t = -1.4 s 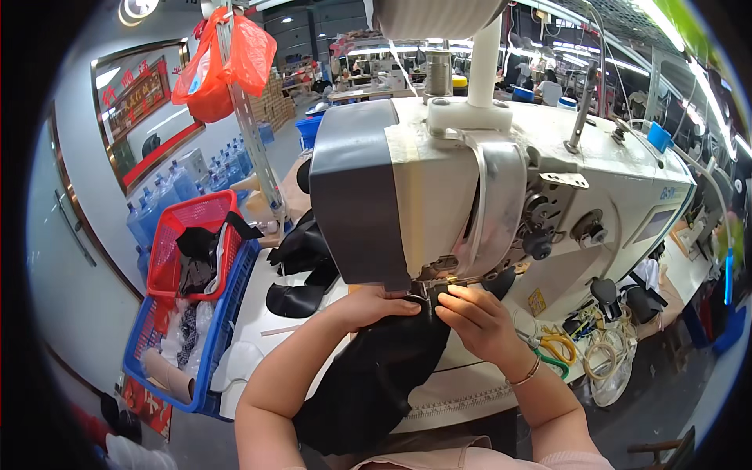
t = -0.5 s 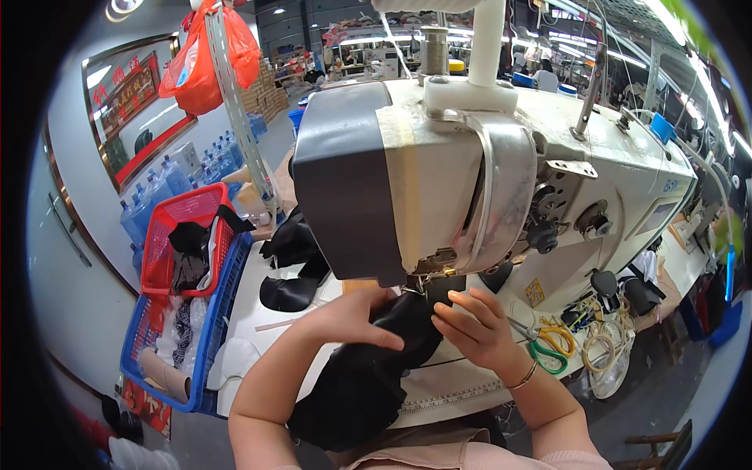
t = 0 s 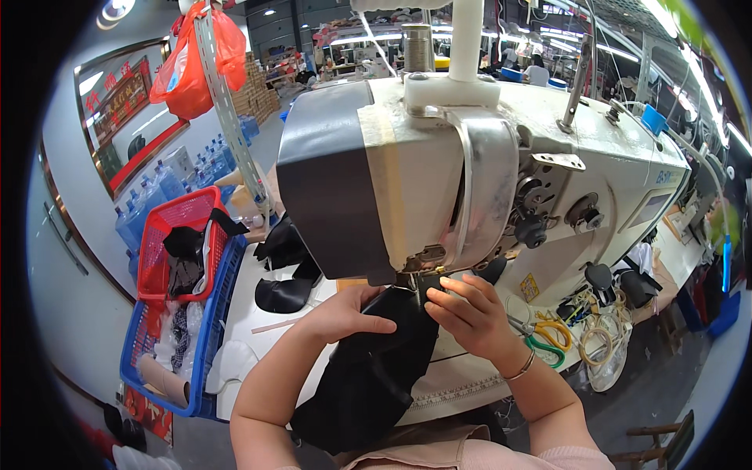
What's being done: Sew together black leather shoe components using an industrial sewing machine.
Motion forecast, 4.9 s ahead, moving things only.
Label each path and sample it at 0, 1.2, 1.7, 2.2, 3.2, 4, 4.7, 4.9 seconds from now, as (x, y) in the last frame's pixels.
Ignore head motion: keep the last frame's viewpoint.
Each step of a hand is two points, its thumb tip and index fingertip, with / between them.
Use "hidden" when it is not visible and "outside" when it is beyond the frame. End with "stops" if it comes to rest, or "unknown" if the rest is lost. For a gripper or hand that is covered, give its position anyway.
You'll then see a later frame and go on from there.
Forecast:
black leather shoe upper with stitched overlay: (370, 371) (378, 366) (388, 364) (396, 363) (441, 352) (445, 344) (450, 338) (453, 336)
left hand: (397, 329)/(403, 303) (395, 310)/(394, 277) (396, 302)/(390, 270) (397, 295)/(392, 270) (394, 297)/(390, 282) (396, 308)/(400, 295) (395, 301)/(398, 292) (395, 299)/(396, 289)
right hand: (444, 317)/(435, 306) (426, 328)/(429, 341) (432, 315)/(437, 330) (442, 318)/(440, 327) (484, 290)/(474, 283) (489, 321)/(484, 305) (493, 297)/(483, 284) (493, 290)/(483, 278)

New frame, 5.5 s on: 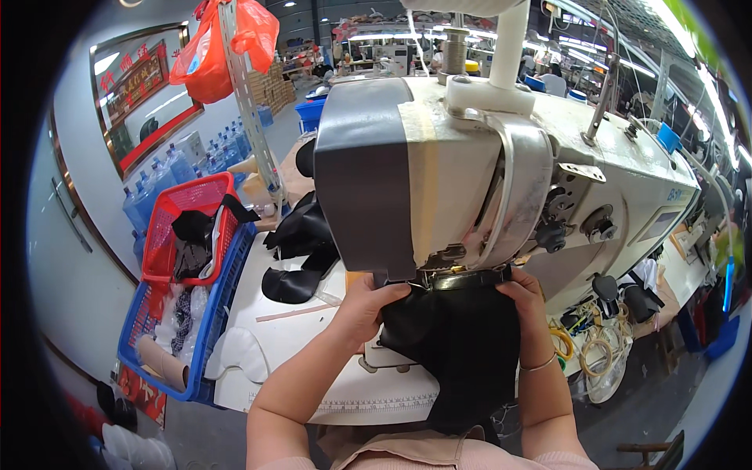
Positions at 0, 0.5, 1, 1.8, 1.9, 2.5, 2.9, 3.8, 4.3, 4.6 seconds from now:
black leather shoe upper with stitched overlay: (461, 331) (458, 332) (464, 328) (467, 322) (467, 319) (455, 315) (453, 314) (465, 306) (463, 299) (458, 293)
left hand: (405, 287)/(405, 275) (410, 305)/(413, 290) (410, 296)/(411, 284) (405, 285)/(406, 272) (404, 284)/(403, 272) (394, 289)/(396, 276) (400, 292)/(400, 282) stops
right hand: (499, 285)/(491, 274) (496, 326)/(486, 318) (498, 302)/(488, 296) (502, 301)/(497, 273) (503, 296)/(498, 268) (477, 419)/(482, 419) (475, 341)/(455, 330) (498, 334)/(487, 321) (506, 308)/(500, 294) (506, 290)/(499, 281)

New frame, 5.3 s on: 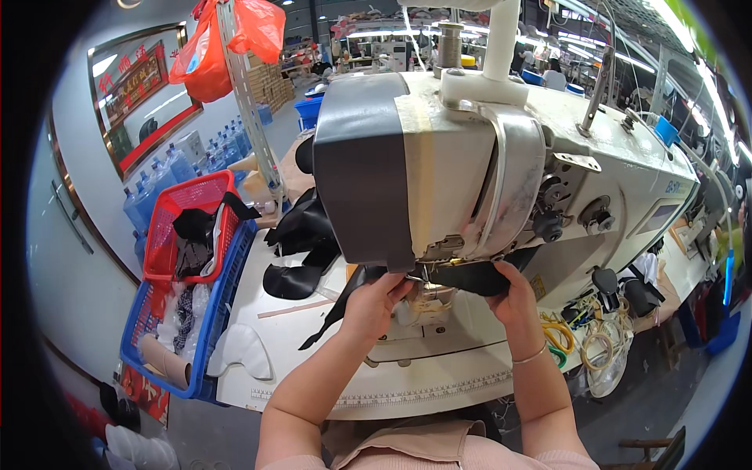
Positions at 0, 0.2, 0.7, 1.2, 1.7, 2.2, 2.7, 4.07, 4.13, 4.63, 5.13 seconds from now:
black leather shoe upper with stitched overlay: (456, 277) (456, 275) (459, 275) (348, 194) (359, 138) (330, 149) (330, 149) (330, 149) (330, 149) (330, 149) hidden
large black shoe upper panel: (200, 222) (200, 222) (200, 222) (200, 222) (200, 222) (196, 227) (210, 227) (369, 396) (365, 398) (371, 420) (394, 429)
left hand: (397, 269)/(398, 260) (396, 265)/(396, 257) (397, 268)/(396, 257) (343, 196)/(355, 186) (332, 151)/(334, 151) (219, 230)/(203, 227) (198, 209)/(198, 212) (338, 383)/(351, 371) (337, 389)/(345, 373) (348, 421)/(340, 394) (361, 410)/(368, 389)
right hand: (500, 262)/(497, 256) (496, 259)/(493, 251) (494, 263)/(493, 252) (506, 220)/(508, 210) (490, 230)/(498, 221) (488, 302)/(487, 300) (485, 374)/(487, 367) (423, 379)/(418, 364) (430, 386)/(427, 372) (387, 385)/(388, 350) (461, 356)/(465, 350)

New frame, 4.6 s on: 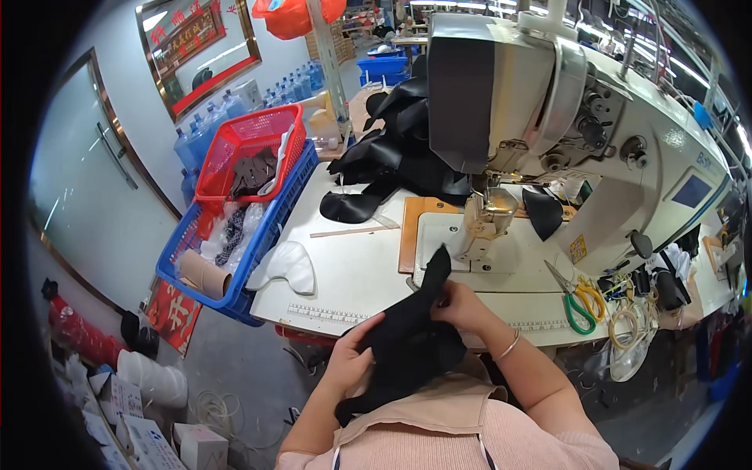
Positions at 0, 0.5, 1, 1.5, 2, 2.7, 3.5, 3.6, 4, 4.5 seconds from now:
large black shoe upper panel: (409, 341) (438, 337) (475, 324) (456, 327) (453, 320) (472, 300) (472, 300) (472, 300) (469, 320) (508, 316)
small curved black leather piece: (348, 207) (348, 207) (348, 207) (348, 207) (348, 213) (438, 269) (301, 309) (299, 312) (358, 330) (418, 315)
left hand: (382, 345)/(381, 316) (402, 328)/(412, 308) (402, 336)/(409, 315) (360, 343)/(361, 333) (368, 212)/(360, 199) (425, 316)/(434, 307) (282, 268)/(283, 256) (276, 266)/(283, 255) (356, 306)/(369, 302) (446, 295)/(444, 291)
right hand: (427, 316)/(433, 282) (506, 289)/(512, 281) (548, 318)/(539, 303) (465, 353)/(465, 319) (474, 360)/(476, 326) (445, 333)/(444, 323) (634, 328)/(641, 320) (638, 335)/(654, 321) (478, 290)/(489, 272) (483, 300)/(482, 284)

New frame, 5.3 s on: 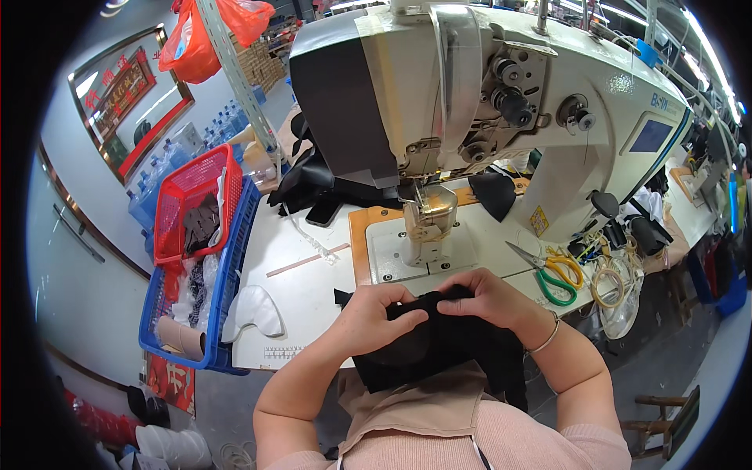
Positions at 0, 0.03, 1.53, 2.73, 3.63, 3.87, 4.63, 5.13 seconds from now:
large black shoe upper panel: (456, 343) (455, 343) (453, 292) (442, 186) (492, 236) (491, 252) (463, 239) (458, 225)
small curved black leather piece: (397, 341) (397, 341) (405, 297) (400, 253) (400, 253) (397, 255) stops
left hand: (422, 315)/(411, 312) (422, 316)/(412, 313) (425, 267)/(423, 263) (422, 227)/(419, 217) (386, 240)/(409, 243) (398, 239)/(410, 229) (416, 241)/(421, 239) (418, 242)/(421, 241)
right hand: (441, 309)/(434, 298) (440, 309)/(434, 299) (446, 255)/(445, 247) (466, 201)/(473, 179) (496, 273)/(497, 265) (509, 278)/(508, 257) (516, 281)/(510, 257) (522, 282)/(518, 254)

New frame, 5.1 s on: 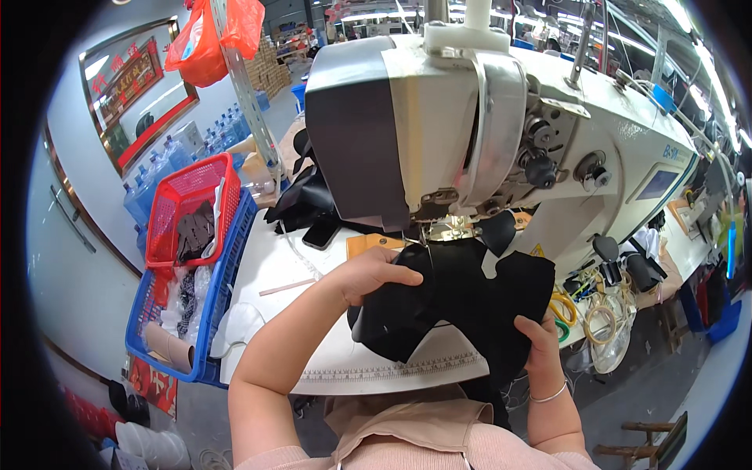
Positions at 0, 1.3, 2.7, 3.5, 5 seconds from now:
large black shoe upper panel: (472, 294) (474, 283) (464, 283) (459, 261) (456, 276)
small curved black leather piece: (397, 296) (389, 290) (386, 283) stops
left hand: (418, 278)/(419, 276) (411, 264)/(416, 250) (396, 246)/(406, 240) (390, 248)/(399, 244) (396, 267)/(403, 260)
right hand: (518, 321)/(515, 293) (521, 293)/(518, 268) (518, 263)/(509, 254) (539, 236)/(537, 231) (455, 291)/(450, 266)

